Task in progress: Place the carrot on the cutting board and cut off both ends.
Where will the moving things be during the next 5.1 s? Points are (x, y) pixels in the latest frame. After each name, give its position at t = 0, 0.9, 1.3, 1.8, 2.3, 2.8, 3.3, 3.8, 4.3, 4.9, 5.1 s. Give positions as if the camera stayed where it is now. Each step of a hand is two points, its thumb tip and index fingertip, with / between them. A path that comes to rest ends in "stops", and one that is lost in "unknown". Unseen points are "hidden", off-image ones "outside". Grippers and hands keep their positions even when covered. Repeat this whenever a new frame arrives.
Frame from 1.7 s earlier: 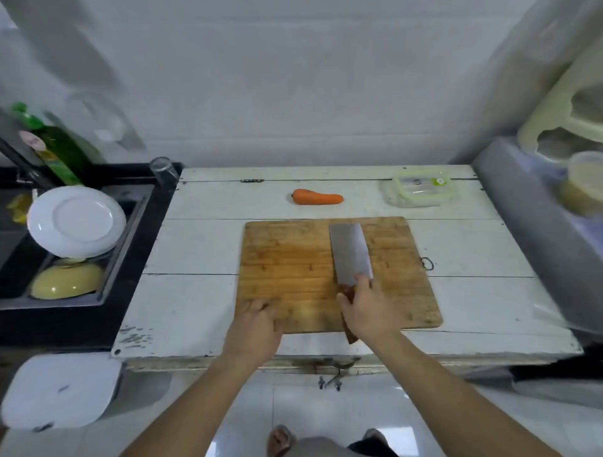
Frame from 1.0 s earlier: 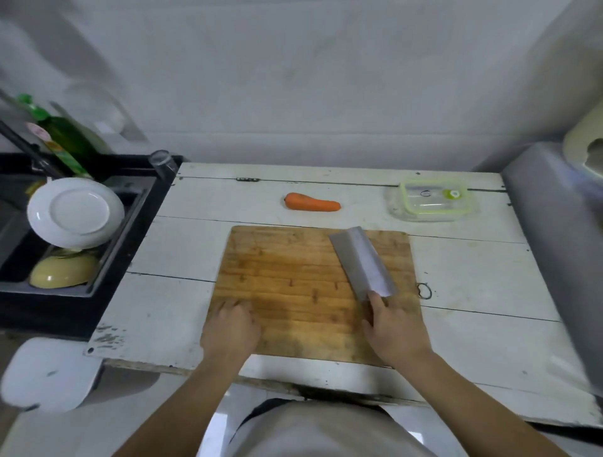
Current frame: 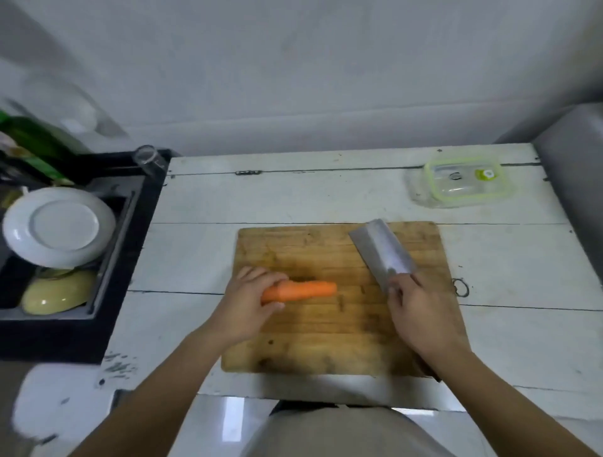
orange carrot: (294, 291) (308, 291) (320, 307) (325, 301) (330, 298) (324, 313) (325, 313) (325, 314) (328, 313) stops
steel cleaver with wooden handle: (387, 265) (394, 273) (392, 273) (401, 272) (385, 277) (373, 302) (358, 308) (354, 307) (348, 301) (393, 272) (394, 271)
left hand: (283, 302)/(287, 274) (313, 303)/(292, 263) (329, 318)/(320, 281) (323, 299)/(320, 284) (336, 308)/(335, 279) (330, 316)/(322, 295) (332, 317)/(324, 301) (334, 316)/(327, 300) (333, 314)/(328, 303) (340, 327)/(331, 293) (339, 329)/(337, 299)
right hand: (397, 289)/(396, 289) (394, 318)/(403, 293) (392, 313)/(400, 289) (416, 295)/(417, 312) (404, 307)/(399, 321) (392, 331)/(392, 347) (380, 335)/(379, 349) (374, 332)/(380, 352) (363, 323)/(373, 341) (409, 292)/(412, 314) (411, 295)/(416, 322)

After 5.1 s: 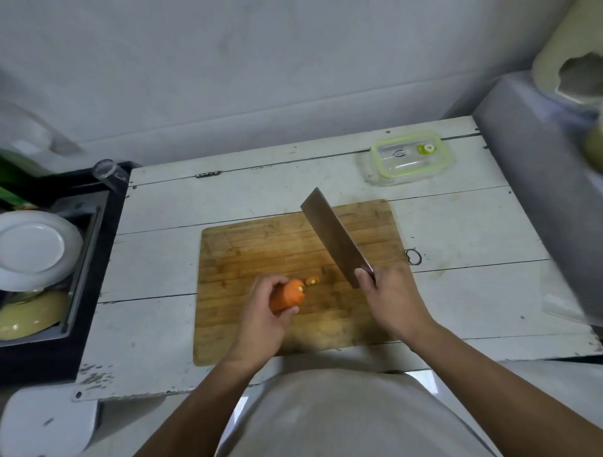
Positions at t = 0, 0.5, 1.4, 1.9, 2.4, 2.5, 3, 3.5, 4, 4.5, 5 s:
orange carrot: (286, 297) (283, 304) (270, 306) (271, 306) (273, 304) (273, 302) (271, 304) (269, 306) stops
steel cleaver with wooden handle: (342, 247) (308, 296) (292, 288) (293, 288) (285, 277) (284, 275) (360, 247) (365, 256) (376, 242) (425, 231) (437, 242)
left hand: (298, 308)/(291, 279) (295, 308)/(283, 290) (285, 303)/(278, 290) (286, 305)/(279, 293) (286, 304)/(279, 288) (286, 302)/(278, 286) (283, 262)/(276, 245) (315, 252)/(331, 259) (283, 243)/(291, 244) (320, 280)/(318, 269) (348, 257)/(354, 251)
right hand: (359, 267)/(368, 291) (332, 313)/(340, 322) (313, 310)/(323, 313) (315, 302)/(320, 310) (309, 293)/(308, 299) (307, 290)/(304, 299) (373, 262)/(392, 285) (384, 272)/(407, 285) (403, 274)/(405, 286) (445, 269)/(438, 250) (459, 278)/(451, 258)

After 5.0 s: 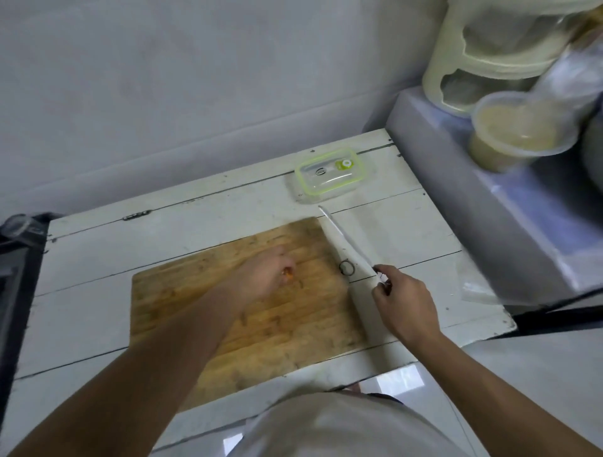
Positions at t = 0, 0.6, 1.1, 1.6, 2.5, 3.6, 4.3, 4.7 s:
orange carrot: (209, 346) (209, 346) (209, 346) (249, 350) (215, 339) (231, 340) (232, 340) (218, 341)
steel cleaver with wooden handle: (358, 253) (284, 262) (263, 277) (286, 270) (277, 287) (245, 325) (236, 321) (272, 291)
thin carrot slice: (288, 272) hidden hidden (162, 282) stops
left hand: (284, 279)/(290, 272) (162, 268)/(165, 265) (150, 290)/(177, 280) (222, 347)/(235, 322) (215, 348)/(212, 320) (225, 345)/(223, 326) (225, 346)/(225, 323) (212, 343)/(211, 318)
right hand: (381, 284)/(373, 265) (301, 291)/(297, 274) (282, 306)/(273, 289) (306, 301)/(298, 297) (294, 307)/(303, 327) (263, 337)/(276, 355) (254, 340)/(265, 355) (294, 309)/(306, 321)

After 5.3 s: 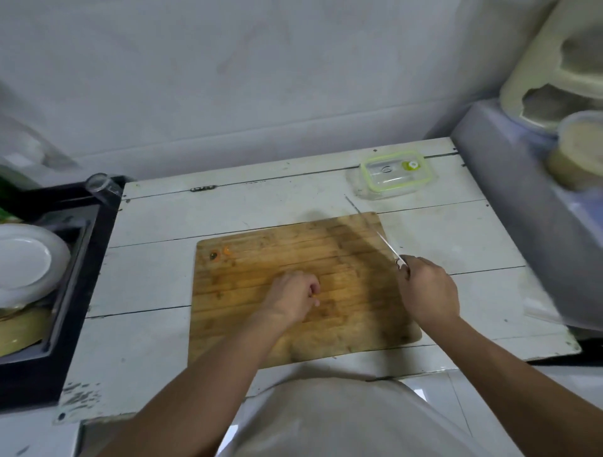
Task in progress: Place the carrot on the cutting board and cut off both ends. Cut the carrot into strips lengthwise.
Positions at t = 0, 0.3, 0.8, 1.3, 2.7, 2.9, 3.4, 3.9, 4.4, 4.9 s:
orange carrot: (265, 330) (261, 339) (261, 339) (271, 296) (305, 277) (303, 292) (292, 311) (296, 307) (305, 270) (314, 263)
steel cleaver with wooden handle: (382, 237) (356, 244) (330, 248) (356, 248) (377, 256) (373, 254) (339, 260) (318, 266) (339, 236) (333, 245)
left hand: (317, 296)/(316, 289) (261, 261)/(265, 261) (210, 264)/(217, 267) (277, 306)/(275, 281) (312, 289)/(303, 259) (304, 304)/(299, 275) (279, 298)/(294, 277) (287, 289)/(274, 277) (312, 283)/(301, 248) (323, 270)/(305, 249)
right hand: (410, 269)/(405, 275) (382, 271)/(376, 273) (357, 277)/(358, 288) (377, 277)/(376, 286) (394, 287)/(393, 305) (387, 279)/(390, 302) (358, 276)/(362, 302) (335, 283)/(341, 307) (359, 264)/(360, 294) (360, 272)/(370, 297)

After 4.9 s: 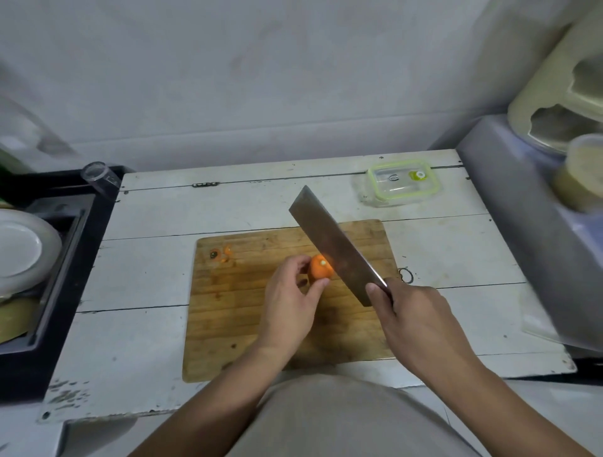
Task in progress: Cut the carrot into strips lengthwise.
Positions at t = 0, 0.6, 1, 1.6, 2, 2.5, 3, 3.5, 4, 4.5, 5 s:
orange carrot: (319, 269) (316, 275) (317, 272) (305, 276) (293, 279) (295, 279) (304, 278) (307, 280) (313, 281) (319, 275) (324, 273)
steel cleaver with wooden handle: (345, 254) (338, 267) (331, 260) (328, 265) (288, 256) (284, 258) (290, 254) (298, 260) (315, 267) (322, 265) (343, 248)
left hand: (329, 278)/(312, 255) (324, 279)/(312, 269) (320, 273)/(313, 272) (296, 257)/(291, 252) (266, 250)/(263, 246) (274, 264)/(272, 265) (281, 260)/(274, 261) (287, 261)/(281, 261) (296, 262)/(292, 257) (302, 256)/(298, 254) (318, 256)/(297, 241)
right hand: (372, 283)/(380, 309) (363, 283)/(379, 308) (359, 276)/(380, 301) (354, 281)/(375, 304) (311, 274)/(315, 283) (304, 270)/(312, 287) (315, 270)/(320, 264) (321, 280)/(330, 292) (337, 293)/(345, 304) (351, 296)/(343, 281) (361, 269)/(361, 264)

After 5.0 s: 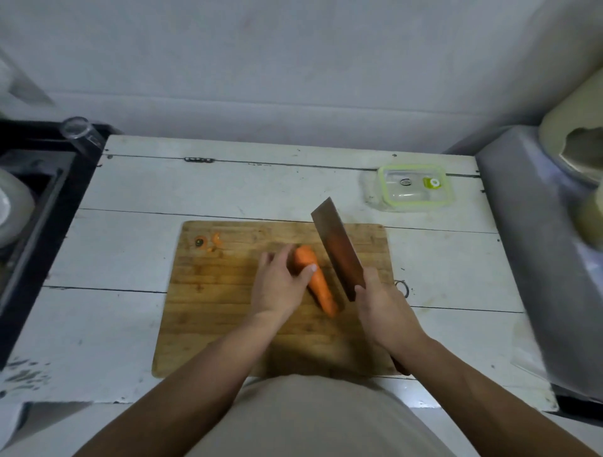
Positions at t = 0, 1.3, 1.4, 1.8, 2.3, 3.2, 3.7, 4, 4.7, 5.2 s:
orange carrot: (317, 280) (304, 287) (306, 288) (307, 285) (305, 286) (303, 284) (306, 287) (306, 287) (305, 289) (302, 292)
steel cleaver with wooden handle: (341, 257) (315, 274) (314, 272) (306, 261) (304, 267) (312, 275) (312, 276) (309, 276) (319, 295) (326, 292)
left hand: (312, 261)/(292, 241) (289, 263)/(280, 253) (290, 263)/(282, 254) (294, 261)/(287, 253) (292, 260)/(290, 258) (292, 261)/(289, 258) (293, 262)/(291, 260) (293, 264)/(291, 263) (293, 265)/(291, 265) (280, 273)/(281, 267)
right hand: (358, 284)/(358, 277) (330, 306)/(331, 291) (329, 305)/(329, 294) (327, 295)/(322, 273) (319, 303)/(317, 276) (329, 314)/(330, 293) (323, 321)/(328, 297) (321, 327)/(326, 291) (341, 340)/(336, 311) (350, 324)/(347, 316)

